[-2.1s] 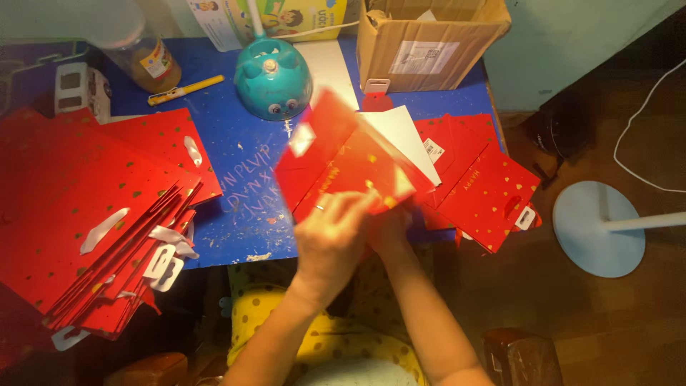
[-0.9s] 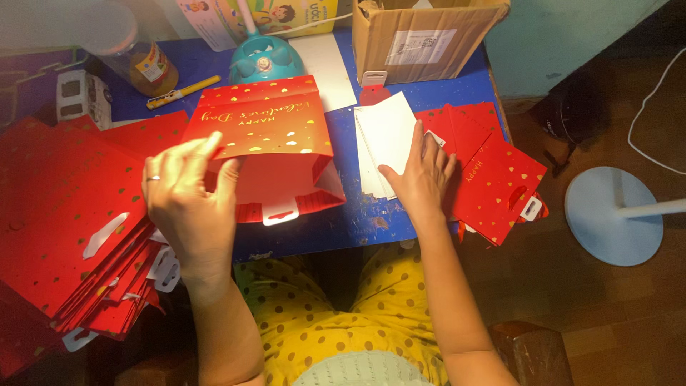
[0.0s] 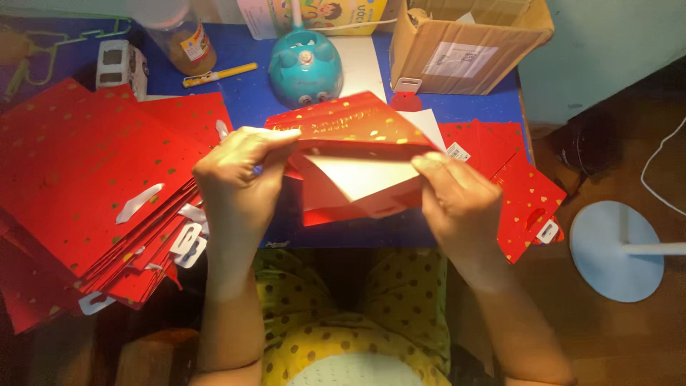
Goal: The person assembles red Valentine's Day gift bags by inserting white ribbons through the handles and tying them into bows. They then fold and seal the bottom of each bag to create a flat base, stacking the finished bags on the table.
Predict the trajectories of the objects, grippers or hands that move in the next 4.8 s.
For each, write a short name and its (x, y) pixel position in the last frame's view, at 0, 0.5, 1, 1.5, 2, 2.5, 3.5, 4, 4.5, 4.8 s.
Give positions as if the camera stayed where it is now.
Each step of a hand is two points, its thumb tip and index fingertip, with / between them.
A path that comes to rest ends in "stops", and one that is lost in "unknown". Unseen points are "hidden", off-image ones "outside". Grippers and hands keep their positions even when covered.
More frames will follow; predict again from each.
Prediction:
red Valentine's gift bag: (352, 150) (340, 153) (312, 153) (313, 152) (323, 167) (329, 162) (334, 153) (326, 141) (335, 144) (345, 145)
left hand: (292, 142)/(293, 129) (312, 179)/(327, 168) (280, 177)/(288, 164) (261, 162)/(263, 151) (270, 175)/(275, 165) (282, 173)/(285, 162) (324, 228)/(321, 220) (279, 181)/(275, 166) (284, 141)/(290, 110) (304, 136)/(305, 118)
right hand: (428, 176)/(416, 160) (360, 205)/(362, 194) (325, 211)/(324, 203) (314, 204)/(314, 195) (305, 205)/(304, 194) (308, 186)/(306, 178) (395, 96)/(396, 97) (619, 179)/(610, 163) (376, 114)/(382, 79) (381, 122)/(374, 110)

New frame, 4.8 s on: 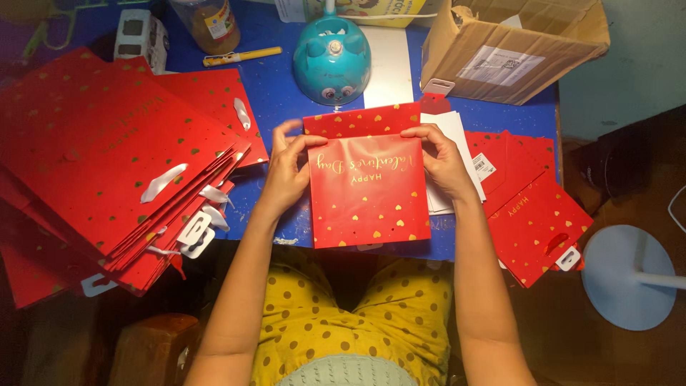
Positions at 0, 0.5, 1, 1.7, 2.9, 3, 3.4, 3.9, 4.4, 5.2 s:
red Valentine's gift bag: (367, 176) (375, 184) (368, 197) stops
white ribbon: hidden hidden hidden hidden (348, 201) (369, 211) (410, 284) (390, 273) (280, 197) (262, 250)
stack of red gift bags: (113, 166) (113, 166) (113, 166) (113, 166) (113, 166) (113, 166) (130, 168) (125, 163) (118, 170) (106, 177)
left hand: (324, 156)/(327, 137) (311, 148)/(319, 155) (357, 181)/(346, 157) (294, 230)/(284, 203) (326, 237)/(329, 228) (334, 239)/(338, 231) (275, 172)/(281, 136) (181, 171)/(175, 144) (177, 203)/(165, 179) (190, 196)/(167, 181)
right hand: (406, 147)/(401, 134) (430, 144)/(424, 154) (419, 154)/(407, 165) (274, 195)/(271, 175) (394, 210)/(392, 186) (431, 221)/(424, 204) (510, 250)/(482, 254) (466, 231)/(443, 236) (267, 114)/(271, 127) (252, 222)/(260, 218)

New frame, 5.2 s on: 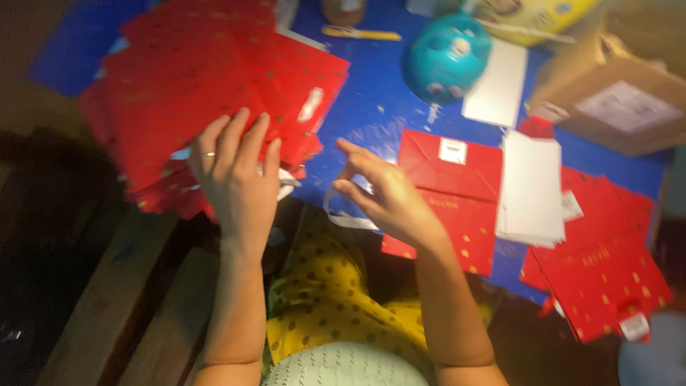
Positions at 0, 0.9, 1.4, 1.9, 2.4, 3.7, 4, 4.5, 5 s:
red Valentine's gift bag: (450, 198) (448, 212) (448, 199) (442, 195) stops
white ribbon: (338, 220) (505, 345) (442, 258) hidden hidden (424, 247) hidden hidden hidden
stack of red gift bags: (198, 102) (206, 133) stops
left hand: (280, 141)/(266, 119) (416, 276)/(439, 230) (430, 230)/(428, 227) (427, 229)/(426, 227) (424, 237)/(423, 234) (453, 214)/(456, 215) (466, 234)/(473, 233) (466, 240)/(464, 234) (459, 230)/(457, 231)
right hand: (338, 187)/(344, 186) outside (452, 241)/(458, 238) (431, 242)/(436, 244) (431, 247)/(440, 251) (475, 249)/(471, 248) (475, 250)/(475, 244) (473, 251)/(479, 244) (470, 249)/(469, 252)

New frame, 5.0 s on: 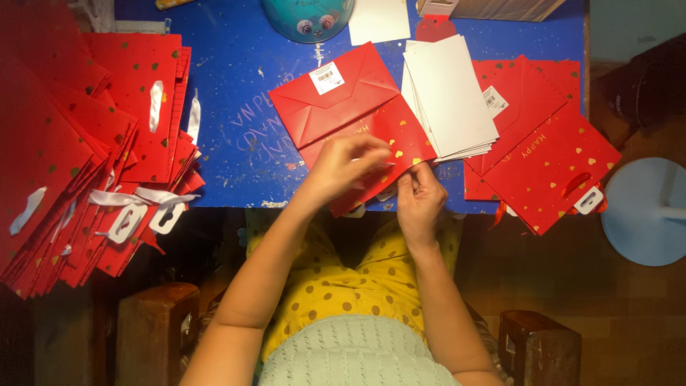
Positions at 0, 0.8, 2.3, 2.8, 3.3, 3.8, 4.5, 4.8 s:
red Valentine's gift bag: (352, 123) (348, 121) (350, 117) (350, 118) (346, 121) (343, 116) (352, 119) (342, 109)
white ribbon: hidden (353, 155) hidden (361, 161) (379, 173) (373, 159) (365, 162) (357, 153)
left hand: (380, 153)/(383, 154) (351, 145)/(361, 129) (386, 153)/(387, 150) (357, 131)/(369, 139) (374, 154)/(376, 147) (361, 179)/(356, 167) (349, 183)/(337, 183) (345, 180)/(335, 181)
right hand: (403, 168)/(403, 170) (404, 164)/(404, 151) (399, 163)/(402, 150) (405, 168)/(405, 162) (450, 178)/(445, 180) (396, 202)/(389, 197) (391, 179)/(385, 175) (389, 187)/(376, 173)

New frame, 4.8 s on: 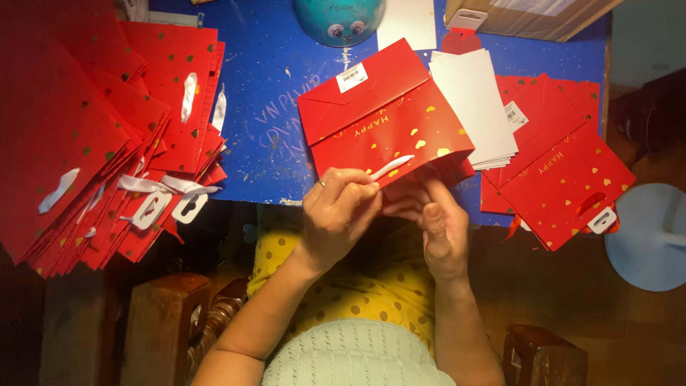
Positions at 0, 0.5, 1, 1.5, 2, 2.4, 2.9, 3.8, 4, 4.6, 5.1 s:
red Valentine's gift bag: (384, 123) (417, 100) (377, 122) (379, 126) (379, 126) (380, 124) (379, 125) (381, 128) (383, 129) (383, 124) (382, 116)
white ribbon: (391, 166) (421, 187) hidden hidden hidden hidden hidden hidden hidden hidden hidden
white ribbon: (220, 109) (220, 109) (243, 99) (375, 185) (411, 199) (360, 255) (392, 195) (403, 202) (401, 199) (396, 191) (362, 151)
left hand: (378, 191)/(370, 192) (323, 147)/(301, 119) (280, 118)/(249, 99) (366, 186)/(365, 168) (377, 200)/(374, 189) (373, 200)/(369, 178) (368, 178)/(369, 172) (368, 179)/(376, 173) (371, 183)/(374, 169) (380, 176)/(377, 175) (308, 137)/(312, 135)
right hand: (423, 201)/(406, 186) (420, 184)/(420, 181) (371, 214)/(368, 207) (397, 187)/(390, 171) (451, 193)/(438, 187) (426, 206)/(410, 193) (384, 187)/(385, 182) (389, 188)/(393, 187) (392, 188)/(394, 186) (404, 183)/(399, 190) (397, 181)/(408, 166)

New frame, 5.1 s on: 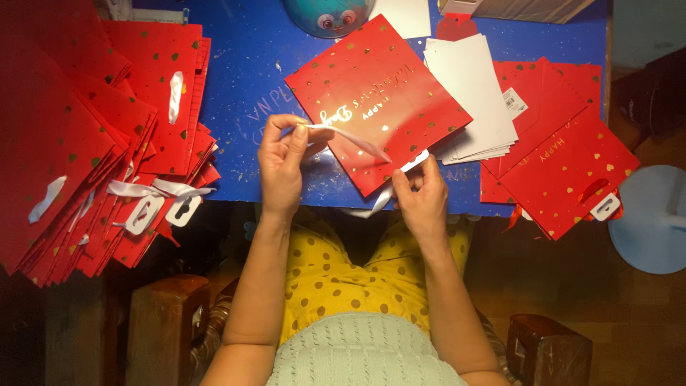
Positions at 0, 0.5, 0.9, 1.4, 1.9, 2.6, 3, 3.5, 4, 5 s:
red Valentine's gift bag: (378, 105) (375, 106) (366, 110) (360, 110) (359, 107) (356, 107) (356, 115) (354, 121) (355, 119) (369, 116)
white ribbon: (359, 143) (351, 151) (360, 161) (375, 196) (376, 196) (378, 198) (383, 155) (384, 158) (398, 162) (386, 150)
left hand: (304, 129)/(307, 127) (309, 133)/(315, 128) (354, 120)/(360, 113) (392, 149)/(393, 145) (398, 149)/(396, 146) (401, 149)/(399, 146) (392, 131)/(400, 128) (396, 127)/(401, 131) (392, 187)/(396, 143) (373, 171)/(366, 167)
right hand: (396, 172)/(407, 156) (391, 179)/(402, 152) (381, 196)/(374, 182) (402, 192)/(416, 163) (412, 174)/(418, 156) (414, 158)/(417, 148) (416, 156)/(421, 154) (457, 161)/(457, 162) (478, 167)/(470, 163) (388, 191)/(391, 190)

